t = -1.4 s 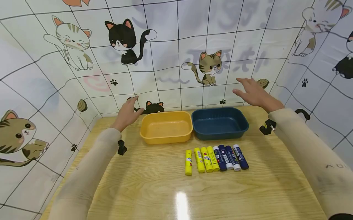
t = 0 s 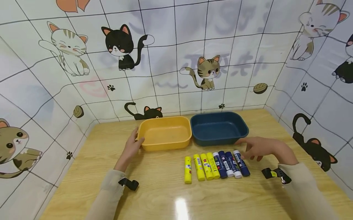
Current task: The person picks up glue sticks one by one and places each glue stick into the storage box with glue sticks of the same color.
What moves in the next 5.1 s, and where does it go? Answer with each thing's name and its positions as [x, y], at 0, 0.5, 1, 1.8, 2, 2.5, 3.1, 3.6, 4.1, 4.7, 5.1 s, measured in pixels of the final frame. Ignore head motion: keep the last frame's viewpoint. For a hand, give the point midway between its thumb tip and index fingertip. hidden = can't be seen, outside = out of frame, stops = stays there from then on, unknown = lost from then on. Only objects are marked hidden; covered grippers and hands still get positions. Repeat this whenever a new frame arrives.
blue glue stick with white end: [242, 163] [242, 163] [241, 163] [242, 152] [242, 147] [239, 135] [235, 120] [233, 118] [232, 121] [233, 126] [233, 128]
right hand: [241, 152] [240, 158] [240, 158] [238, 148] [238, 143] [235, 130] [233, 115] [231, 114] [231, 118] [231, 120] [231, 123]

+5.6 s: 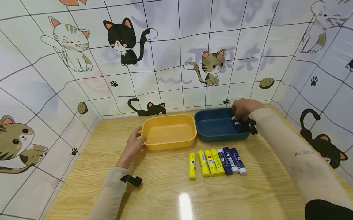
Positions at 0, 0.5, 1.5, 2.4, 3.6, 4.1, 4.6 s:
blue glue stick with white end: [238, 161] [238, 161] [238, 161] [238, 161] [242, 160] [244, 158] [245, 158]
right hand: [237, 116] [235, 117] [235, 148] [235, 157] [239, 156] [240, 154] [241, 154]

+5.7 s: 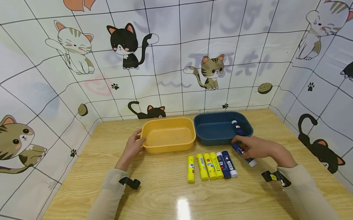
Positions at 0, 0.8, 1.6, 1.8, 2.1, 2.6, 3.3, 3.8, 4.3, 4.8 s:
blue glue stick with white end: [244, 155] [243, 151] [241, 134] [240, 129] [236, 123] [234, 122] [233, 127] [233, 127] stops
right hand: [238, 151] [237, 148] [235, 132] [234, 126] [230, 121] [230, 117] [231, 122] stops

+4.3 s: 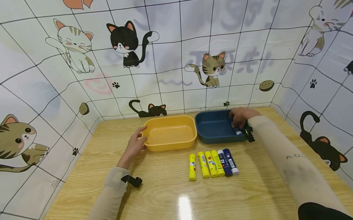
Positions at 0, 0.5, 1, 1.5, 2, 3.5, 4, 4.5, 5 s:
right hand: [234, 122] [234, 119] [230, 121] [226, 138] [229, 141] [228, 157] stops

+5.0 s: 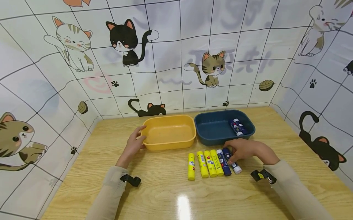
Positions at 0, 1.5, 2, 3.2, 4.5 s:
blue glue stick with barcode label: [232, 161] [235, 159] [234, 154] [234, 133] [231, 122]
right hand: [228, 157] [230, 157] [228, 152] [229, 130] [228, 117]

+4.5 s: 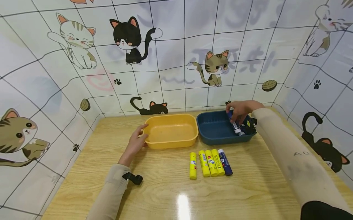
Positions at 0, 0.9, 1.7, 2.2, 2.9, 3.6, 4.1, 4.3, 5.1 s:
blue glue stick with barcode label: [234, 122] [234, 126] stops
right hand: [231, 117] [231, 119] [232, 120] [231, 118] [225, 133] [225, 151] [225, 153] [225, 156] [223, 158]

